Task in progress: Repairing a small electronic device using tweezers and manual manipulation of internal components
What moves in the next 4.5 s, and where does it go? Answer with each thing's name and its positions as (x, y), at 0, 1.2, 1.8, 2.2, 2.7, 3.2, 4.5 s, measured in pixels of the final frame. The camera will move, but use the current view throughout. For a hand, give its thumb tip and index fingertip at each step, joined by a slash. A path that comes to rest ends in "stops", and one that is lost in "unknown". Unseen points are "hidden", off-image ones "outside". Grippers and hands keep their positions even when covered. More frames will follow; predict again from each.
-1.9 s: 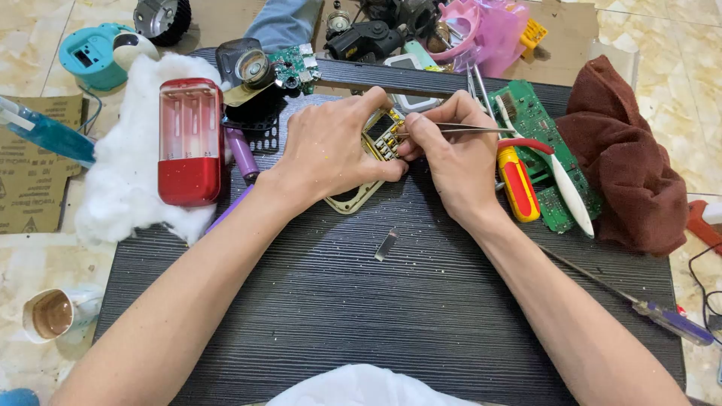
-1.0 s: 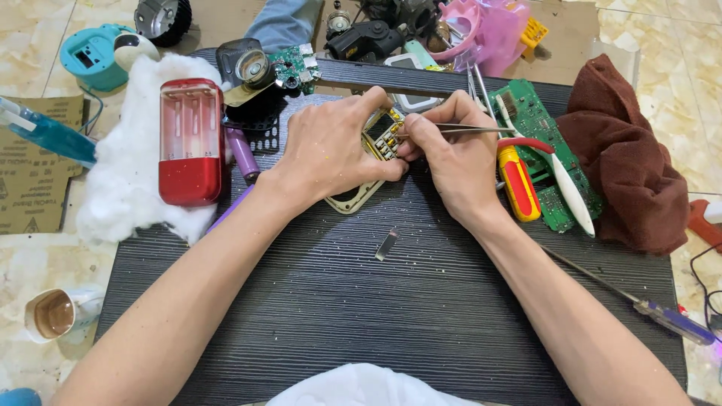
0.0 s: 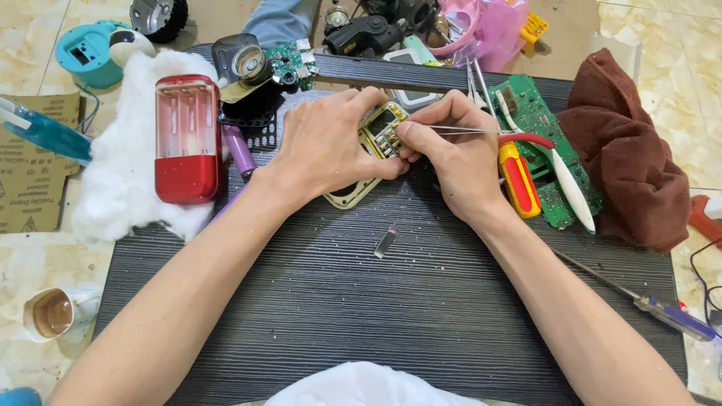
gold plastic device faceplate with buttons: (364, 153) (362, 150) (363, 150) (362, 150) (363, 150) (363, 143) (363, 138)
left hand: (402, 164)/(381, 105) (402, 162)/(385, 100) (402, 164)/(386, 102) (402, 163)/(386, 101) (402, 164)/(384, 101) (396, 168)/(394, 93) (399, 154)/(381, 98)

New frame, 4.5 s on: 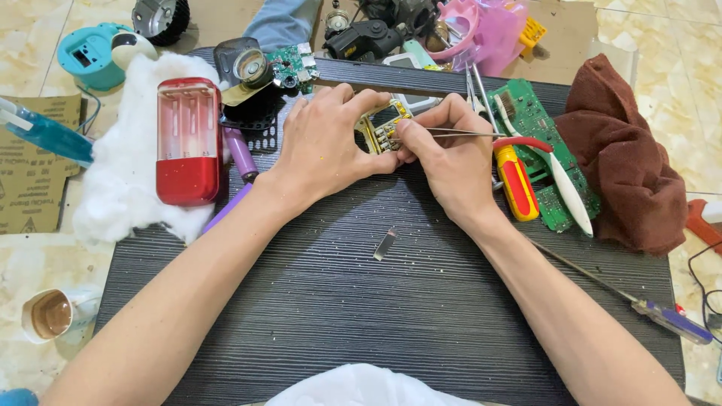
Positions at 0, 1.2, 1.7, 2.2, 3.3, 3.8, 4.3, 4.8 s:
left hand: (400, 157)/(382, 100) (404, 157)/(371, 111) stops

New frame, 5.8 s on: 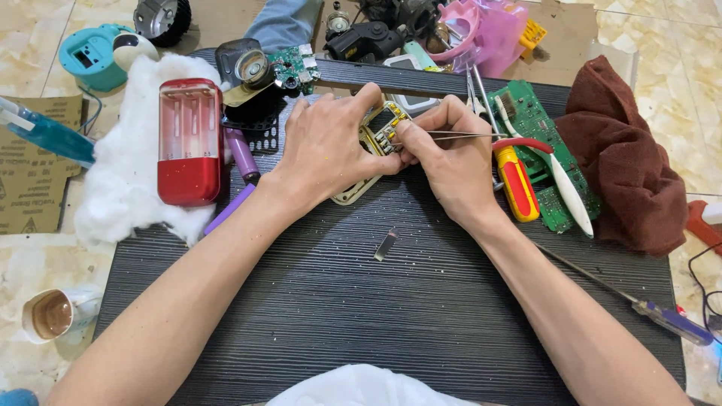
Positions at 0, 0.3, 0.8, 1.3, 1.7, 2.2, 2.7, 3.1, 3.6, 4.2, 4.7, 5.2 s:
gold plastic device faceplate with buttons: (367, 151) (367, 151) (366, 153) (365, 146) (370, 134) stops
left hand: (412, 156)/(374, 112) (409, 157)/(374, 111) (406, 155)/(374, 110) (397, 169)/(381, 100) (391, 161)/(390, 101) (390, 161)/(390, 107) stops
right hand: (398, 126)/(410, 136) (398, 125)/(410, 135) (414, 121)/(423, 133) (408, 135)/(420, 133) (410, 133)/(423, 132) (407, 134)/(422, 135) (407, 134)/(419, 135) (408, 134)/(422, 138) (408, 135)/(423, 138) (407, 135)/(423, 136) (404, 140)/(416, 137) (401, 141)/(416, 138)

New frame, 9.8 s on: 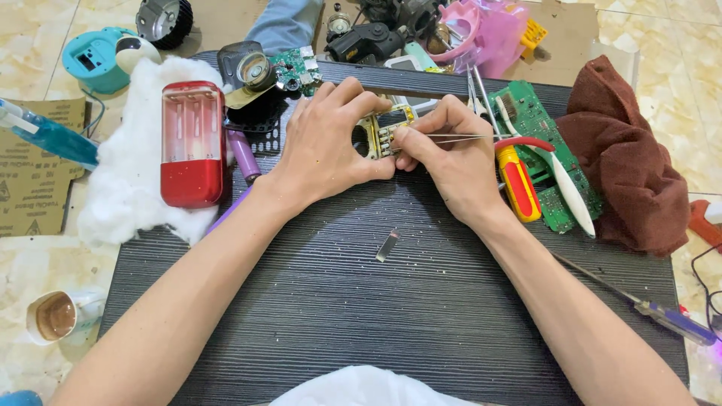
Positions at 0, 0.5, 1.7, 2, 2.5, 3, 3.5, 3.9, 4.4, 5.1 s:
metal tweezers: (442, 138) (449, 136) (450, 135) (449, 136) (447, 139) (463, 135) (461, 128) (466, 131) (465, 135) (463, 138)
left hand: (389, 161)/(383, 109) (396, 159)/(381, 108) (392, 156)/(380, 106) (391, 159)/(381, 108) (391, 159)/(381, 109) (390, 157)/(378, 99) (383, 110)/(347, 103) (386, 125)/(367, 102) (393, 128)/(382, 88) (388, 125)/(376, 90)
right hand: (401, 134)/(421, 136) (407, 128)/(427, 133) (407, 132)/(425, 134) (406, 131)/(425, 135) (405, 134)/(424, 138) (418, 128)/(438, 133) (419, 123)/(427, 118) (420, 133)/(436, 125) (416, 139)/(435, 135) (416, 141)/(431, 138)

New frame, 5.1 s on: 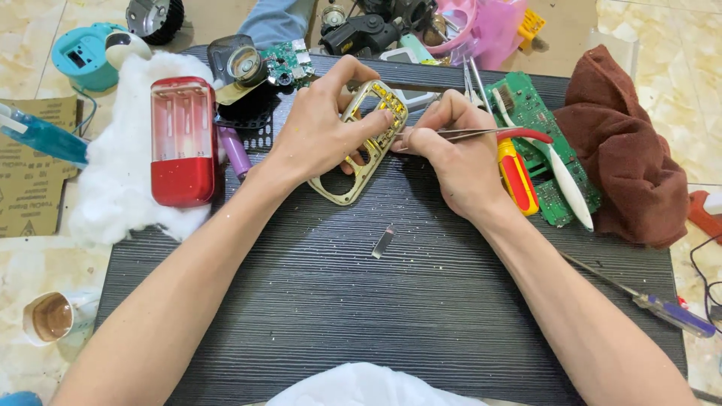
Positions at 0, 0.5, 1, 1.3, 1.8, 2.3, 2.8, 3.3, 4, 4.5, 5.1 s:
gold plastic device faceplate with buttons: (358, 141) (357, 144) (357, 145) (353, 141) (353, 155) (354, 158) stops
left hand: (384, 121)/(373, 85) (385, 125)/(375, 89) (383, 125)/(376, 88) (378, 123)/(374, 79) (394, 149)/(380, 104) (397, 149)/(379, 107) (396, 151)/(378, 109) stops
right hand: (413, 137)/(429, 134) (417, 124)/(433, 124) (414, 129)/(430, 128) (418, 126)/(433, 127) (425, 118)/(441, 115) (422, 115)/(437, 115) stops

